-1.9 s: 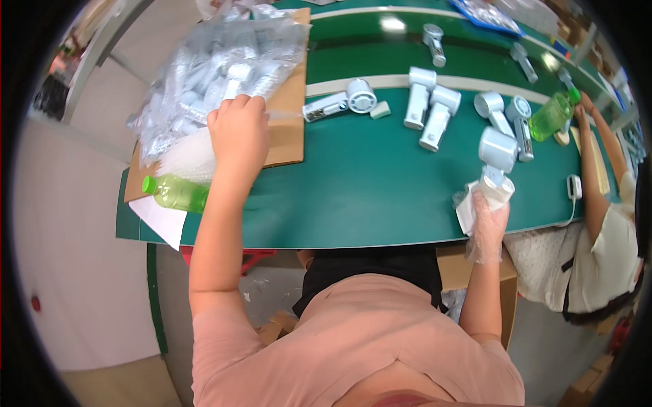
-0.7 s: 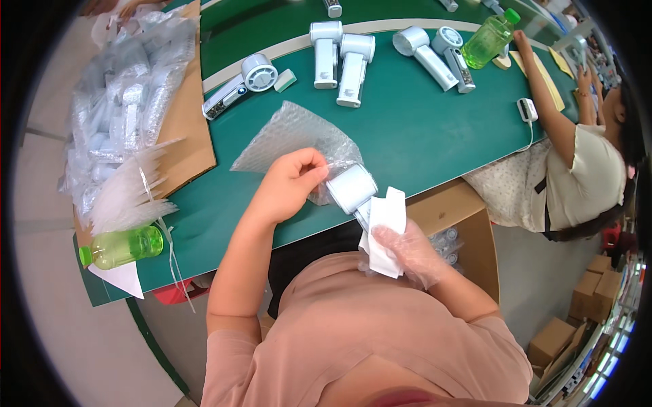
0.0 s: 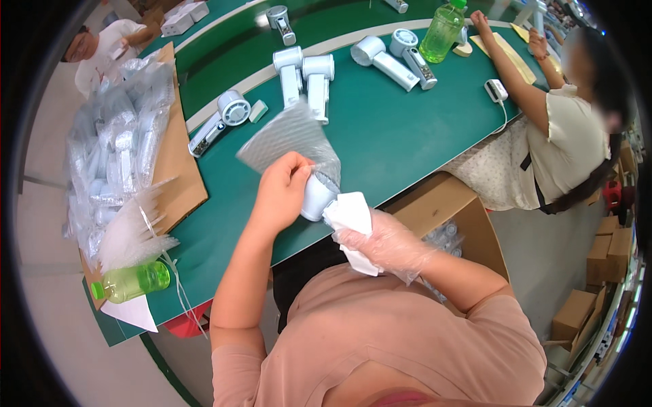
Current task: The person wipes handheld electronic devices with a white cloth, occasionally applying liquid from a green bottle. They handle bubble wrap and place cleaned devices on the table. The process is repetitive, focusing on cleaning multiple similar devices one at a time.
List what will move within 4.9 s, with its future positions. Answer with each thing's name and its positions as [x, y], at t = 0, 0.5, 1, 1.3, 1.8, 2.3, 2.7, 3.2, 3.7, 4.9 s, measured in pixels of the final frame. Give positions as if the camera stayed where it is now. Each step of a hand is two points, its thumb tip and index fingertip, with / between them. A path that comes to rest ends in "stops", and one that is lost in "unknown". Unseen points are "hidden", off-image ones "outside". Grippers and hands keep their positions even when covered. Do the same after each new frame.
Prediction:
white cloth: [354, 229] [364, 226] [361, 213] [350, 215] [362, 232] [358, 234] [394, 180] [422, 97] [416, 88] [353, 166]
pale blue handheld fan: [324, 203] [337, 188] [336, 177] [321, 164] [322, 210] [314, 179] [313, 154] hidden hidden hidden
bubble wrap bag: [290, 142] [315, 134] [310, 102] [304, 135] [322, 170] [328, 197] [304, 156] [115, 105] hidden hidden
pale blue handheld fan: [280, 24] [280, 24] [280, 24] [280, 24] [280, 24] [280, 24] [280, 24] [280, 24] [263, 17] [347, 142]
left hand: [305, 167]/[305, 172] [339, 204]/[341, 199] [309, 204]/[297, 187] [321, 204]/[321, 193] [295, 191]/[311, 174] [282, 176]/[297, 172] [253, 110]/[262, 114] [97, 115]/[93, 107] [270, 49]/[266, 50] [330, 207]/[324, 198]
right hand: [340, 232]/[340, 225] [350, 218]/[339, 233] [355, 202]/[339, 206] [349, 193]/[324, 211] [347, 235]/[344, 194] [345, 221]/[350, 210] [386, 155]/[392, 147] [442, 83]/[407, 71] [440, 71]/[410, 53] [346, 157]/[327, 133]

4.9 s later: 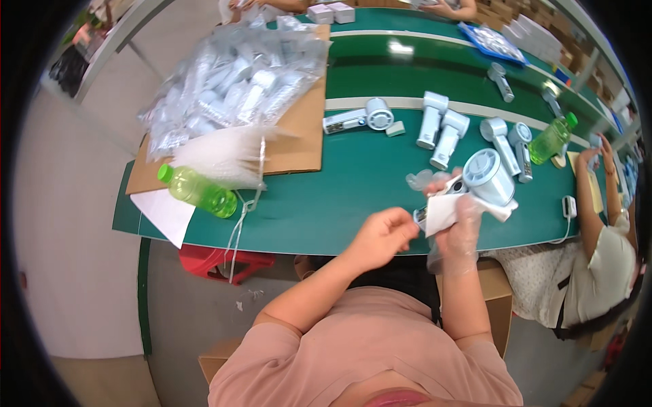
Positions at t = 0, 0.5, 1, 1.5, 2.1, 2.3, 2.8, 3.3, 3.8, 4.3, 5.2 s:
white cloth: [453, 211] [440, 232] [478, 278] [423, 288] [418, 277] [415, 277] [415, 267] [420, 267] [428, 259] [436, 242] [483, 218]
pale blue handheld fan: [469, 188] [469, 183] [485, 234] [415, 240] [413, 228] [415, 228] [419, 232] [426, 214] [440, 214] [438, 208] [344, 107]
bubble wrap bag: hidden hidden [390, 169] [378, 177] [385, 163] [384, 161] [380, 167] [438, 145] [424, 178] [427, 190] [331, 99]
left hand: [417, 234]/[413, 225] [270, 126]/[274, 119] [398, 232]/[392, 217] [395, 211]/[393, 216] [392, 198]/[392, 198] [400, 198]/[398, 197] [393, 218]/[395, 215] [393, 206]/[391, 196] [413, 206]/[417, 204] [400, 183]/[399, 199] [300, 55]/[291, 57]
right hand: [457, 200]/[444, 176] [431, 225]/[436, 208] [470, 276]/[469, 252] [416, 273]/[417, 264] [407, 262]/[403, 263] [402, 261]/[399, 259] [402, 252]/[396, 254] [429, 241]/[399, 245] [427, 233]/[411, 242] [417, 228]/[431, 204] [470, 206]/[475, 188]

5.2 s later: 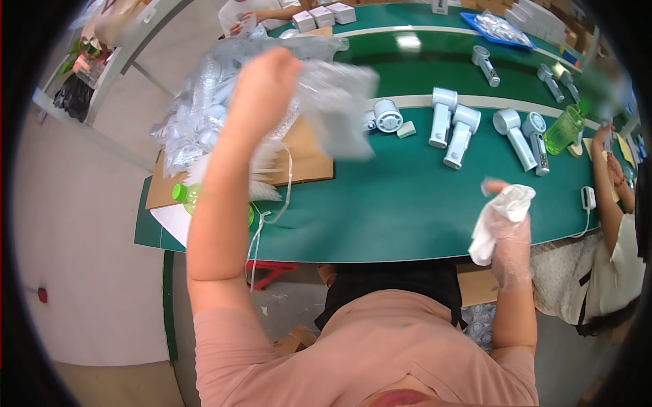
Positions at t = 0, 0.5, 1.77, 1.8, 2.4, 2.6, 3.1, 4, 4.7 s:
white cloth: [499, 219] [514, 229] [527, 200] [509, 192] [458, 205] [437, 196] [441, 227] [453, 230] [473, 275]
bubble wrap bag: [334, 107] [314, 51] hidden hidden hidden hidden hidden hidden hidden
pale blue handheld fan: [442, 116] [442, 116] [442, 204] [441, 207] [436, 196] [454, 200] [444, 197] [469, 182] [465, 244]
bubble wrap bag: hidden hidden hidden hidden hidden hidden hidden [276, 106] [391, 171]
left hand: [297, 65]/[290, 67] [340, 96]/[334, 91] [399, 199]/[422, 199] [401, 204]/[424, 205] [398, 209]/[418, 205] [418, 221]/[428, 231] [289, 163]/[285, 153] [258, 89]/[254, 82] [409, 217]/[405, 215]
right hand: [485, 208]/[490, 187] [536, 213]/[510, 196] [528, 201]/[524, 157] [497, 194]/[509, 150] [460, 204]/[442, 189] [467, 200]/[444, 184] [419, 241]/[428, 212] [454, 228]/[440, 208] [473, 272]/[465, 254]

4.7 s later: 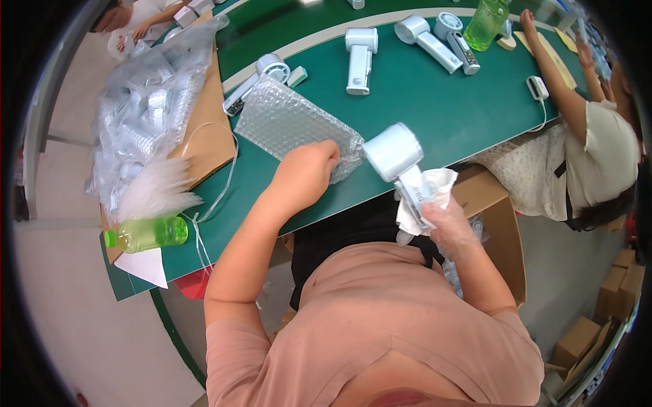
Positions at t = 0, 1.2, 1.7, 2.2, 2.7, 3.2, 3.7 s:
white cloth: [426, 201] [389, 204] [381, 203] [376, 203] [381, 188] [377, 195] [384, 196]
pale blue handheld fan: [402, 171] [353, 177] [352, 174] [343, 176] [351, 156] [352, 153] [353, 183]
bubble wrap bag: [295, 124] [295, 130] [284, 125] [277, 126] [339, 72] [321, 115] [339, 168]
left hand: [333, 164]/[328, 163] [321, 151]/[323, 152] [326, 155]/[326, 152] [320, 145]/[317, 144] [322, 155]/[310, 144] [340, 159]/[334, 155] [333, 151]/[344, 157]
right hand: [423, 200]/[411, 182] [376, 200]/[373, 204] [369, 199]/[364, 205] [362, 199]/[356, 199] [374, 180]/[357, 186] [367, 175]/[355, 186] [371, 197]/[368, 177]

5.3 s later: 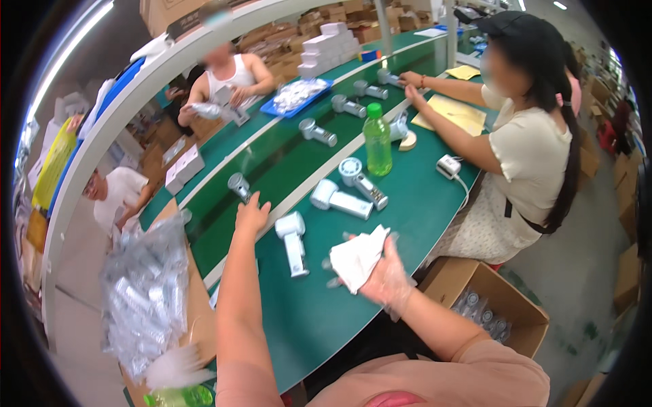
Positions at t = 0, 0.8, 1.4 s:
white cloth: [359, 257] [371, 254] [323, 296]
pale blue handheld fan: [241, 189] [242, 219] [298, 314]
left hand: [268, 205]/[256, 191] [222, 239]/[216, 243] [298, 331]/[281, 315]
right hand: [393, 234]/[350, 233] [397, 229]/[361, 228] [316, 276]/[313, 254]

